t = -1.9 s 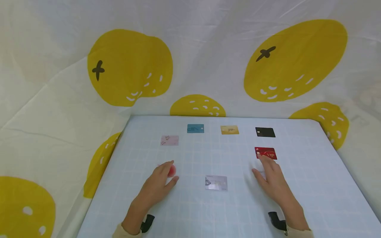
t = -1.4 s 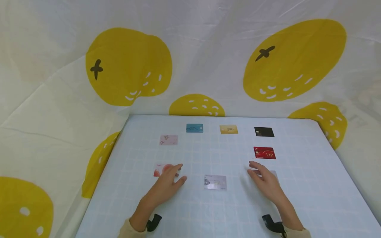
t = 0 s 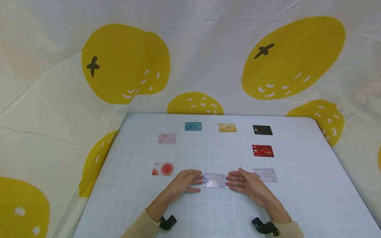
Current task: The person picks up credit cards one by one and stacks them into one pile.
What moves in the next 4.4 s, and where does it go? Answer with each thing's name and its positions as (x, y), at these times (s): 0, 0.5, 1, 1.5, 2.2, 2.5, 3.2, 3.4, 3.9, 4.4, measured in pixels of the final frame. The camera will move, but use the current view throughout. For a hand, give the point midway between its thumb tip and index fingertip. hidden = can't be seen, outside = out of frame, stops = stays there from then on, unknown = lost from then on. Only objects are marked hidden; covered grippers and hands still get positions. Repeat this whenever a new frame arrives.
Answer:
pale lavender card: (214, 180) (214, 180) (214, 180) (213, 180) (214, 178) (214, 176) (214, 161) (214, 154) (213, 145) (213, 145)
right hand: (233, 173) (233, 172) (233, 173) (233, 173) (234, 171) (234, 170) (233, 154) (232, 147) (229, 140) (228, 139)

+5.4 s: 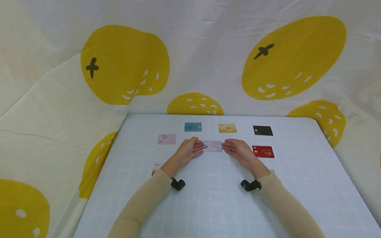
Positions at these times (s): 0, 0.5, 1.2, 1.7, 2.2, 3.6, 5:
left hand: (200, 141) (196, 145) (198, 166) (188, 169) (162, 173) (151, 171) (151, 171)
right hand: (228, 140) (231, 145) (226, 159) (217, 166) (199, 170) (172, 172) (171, 170)

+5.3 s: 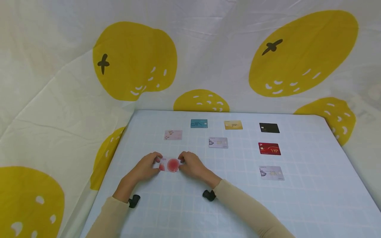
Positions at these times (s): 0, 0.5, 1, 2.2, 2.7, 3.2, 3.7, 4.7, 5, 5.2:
white card with red circles: (170, 165) (171, 164) (178, 162) (206, 155) (215, 148) (219, 142) stops
left hand: (159, 165) (160, 161) (167, 160) (195, 153) (205, 146) (210, 138) stops
right hand: (178, 164) (180, 161) (188, 159) (216, 152) (225, 145) (233, 137) (232, 136) (230, 138) stops

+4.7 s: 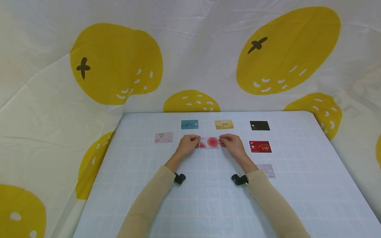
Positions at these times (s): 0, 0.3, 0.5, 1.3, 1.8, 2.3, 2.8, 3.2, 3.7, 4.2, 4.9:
left hand: (200, 139) (200, 139) (199, 140) (184, 162) (176, 162) (158, 152) (148, 141) (149, 136) stops
right hand: (221, 138) (220, 138) (221, 139) (210, 156) (203, 156) (190, 149) (177, 139) (173, 136) stops

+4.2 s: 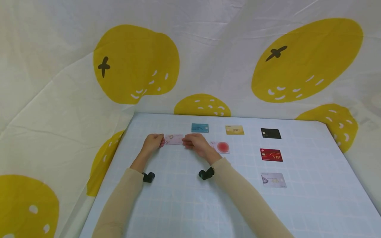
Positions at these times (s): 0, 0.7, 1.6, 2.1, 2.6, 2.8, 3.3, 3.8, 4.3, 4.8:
pale pink patterned card: (174, 139) (174, 140) (177, 142) (188, 141) (205, 142) (210, 143) (219, 143) (220, 145) stops
left hand: (162, 137) (162, 138) (164, 139) (174, 138) (192, 138) (198, 139) (207, 140) (210, 140) stops
right hand: (184, 137) (183, 138) (186, 139) (200, 139) (217, 140) (222, 140) (232, 141) (232, 143) stops

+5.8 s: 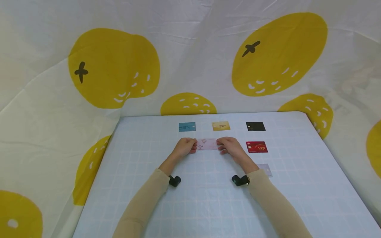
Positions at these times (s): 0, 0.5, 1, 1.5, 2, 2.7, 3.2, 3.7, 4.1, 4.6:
left hand: (196, 142) (185, 141) (174, 130) (177, 128) (178, 128) (178, 129) (178, 128) (178, 127) (177, 127) (177, 124)
right hand: (218, 141) (217, 134) (205, 124) (195, 124) (193, 127) (194, 127) (193, 126) (194, 126) (196, 124) (198, 123)

